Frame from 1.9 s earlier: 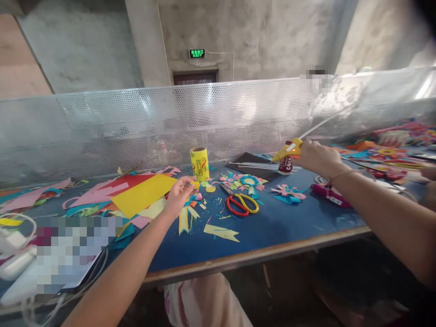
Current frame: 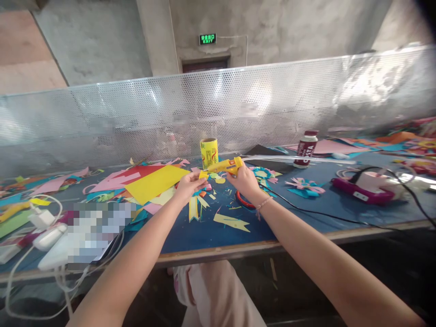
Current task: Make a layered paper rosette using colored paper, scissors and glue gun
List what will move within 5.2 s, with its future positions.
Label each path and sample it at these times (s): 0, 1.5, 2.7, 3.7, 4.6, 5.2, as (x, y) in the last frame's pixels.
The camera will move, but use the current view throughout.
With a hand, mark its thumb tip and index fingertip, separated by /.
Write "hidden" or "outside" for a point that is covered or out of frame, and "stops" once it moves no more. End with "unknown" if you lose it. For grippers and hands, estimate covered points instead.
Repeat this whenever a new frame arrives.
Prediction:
left hand: (208, 178)/(204, 175) (205, 176)/(202, 172) (202, 172)/(197, 171) (203, 173)/(198, 173) stops
right hand: (229, 173)/(233, 163) (230, 173)/(232, 164) (228, 171)/(235, 160) (224, 172)/(229, 165) (223, 175)/(227, 168) (224, 175)/(226, 169)

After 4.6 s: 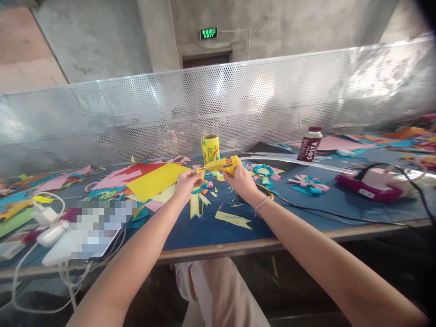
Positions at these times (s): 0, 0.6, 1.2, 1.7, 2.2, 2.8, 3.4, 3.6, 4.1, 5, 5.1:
yellow hot glue gun: (224, 165) (224, 166) (224, 165) (224, 165) (225, 165) (244, 157) (248, 159) (250, 160) (254, 165) stops
small yellow paper piece: (200, 171) (200, 171) (199, 170) (199, 170) (197, 169) (196, 169) (196, 169) (197, 169) (196, 167) (218, 163) (221, 160)
blue and yellow paper rosette with ribbon tails: (199, 189) (199, 189) (199, 189) (199, 189) (199, 189) (199, 189) (199, 189) (199, 189) (199, 189) (198, 179) (194, 173)
left hand: (205, 173)/(201, 173) (205, 173)/(201, 173) (204, 172)/(200, 171) (204, 171)/(199, 171) (202, 171)/(198, 171) (199, 170)/(194, 170) (199, 172)/(194, 170) (200, 171)/(193, 171) (196, 170)/(193, 170) (195, 177)/(183, 170) (193, 173)/(183, 170)
right hand: (225, 172)/(229, 165) (225, 172)/(228, 167) (226, 172)/(228, 167) (226, 173)/(229, 168) (228, 172)/(230, 167) (239, 168)/(246, 162) unknown

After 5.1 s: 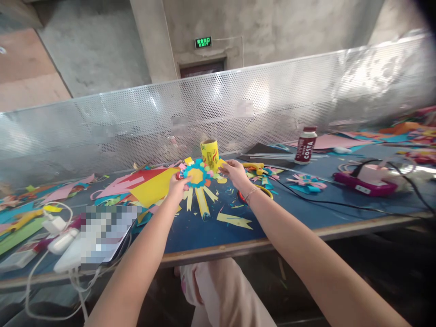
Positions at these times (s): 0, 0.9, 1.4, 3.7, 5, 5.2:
right hand: (221, 164)/(223, 164) (208, 173)/(211, 171) stops

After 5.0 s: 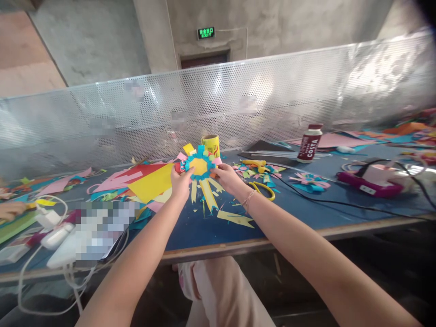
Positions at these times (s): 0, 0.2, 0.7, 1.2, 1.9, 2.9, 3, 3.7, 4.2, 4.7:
left hand: (195, 166)/(185, 167) (194, 167)/(185, 167) (195, 167)/(186, 167) (194, 166)/(183, 166) (194, 167)/(182, 162) (197, 171)/(195, 174) (196, 172)/(196, 174) (194, 167)/(190, 167) (193, 163)/(187, 163) (196, 166)/(191, 169)
right hand: (208, 170)/(211, 168) (207, 170)/(210, 167) (206, 170)/(210, 168) (208, 167)/(211, 166) (213, 162)/(215, 163) (213, 170)/(209, 162) (213, 172)/(207, 167) (214, 167)/(220, 151) (211, 164)/(211, 164) (208, 170)/(211, 165)

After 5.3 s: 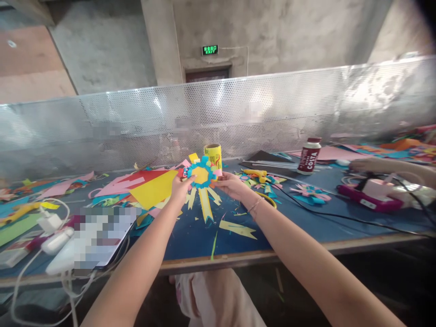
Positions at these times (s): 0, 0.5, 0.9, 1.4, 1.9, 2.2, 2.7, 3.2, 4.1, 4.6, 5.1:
blue and yellow paper rosette with ribbon tails: (200, 176) (204, 177) (204, 177) (206, 179) (215, 172) (215, 172) (213, 189) (214, 186) (225, 164) (217, 172) (221, 169)
left hand: (197, 174)/(191, 176) (200, 176)/(193, 177) (202, 179)/(196, 175) (203, 181)/(196, 173) (183, 168)/(184, 172) (171, 177)/(170, 173) (188, 199)/(188, 195) (179, 200)/(185, 192) (190, 179)/(194, 176) (204, 192)/(203, 189) (194, 190)/(193, 190)
right hand: (213, 184)/(213, 174) (211, 181)/(214, 177) (212, 180)/(216, 175) (213, 176)/(215, 172) (222, 167)/(228, 168) (222, 169)/(224, 170) (216, 183)/(219, 179) (217, 180)/(220, 173) (231, 162)/(239, 165) (223, 168)/(229, 166) (229, 165)/(235, 166)

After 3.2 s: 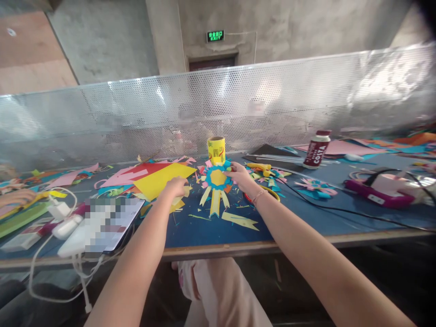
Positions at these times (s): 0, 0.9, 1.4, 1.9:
blue and yellow paper rosette with ribbon tails: (217, 179) (229, 157) (221, 165) (225, 161)
left hand: (182, 192)/(188, 184) (193, 171)/(197, 169) (206, 184)/(206, 181) (197, 182)/(196, 183)
right hand: (220, 172)/(224, 166) (235, 154)/(244, 158) (227, 160)/(233, 159) (233, 158)/(239, 159)

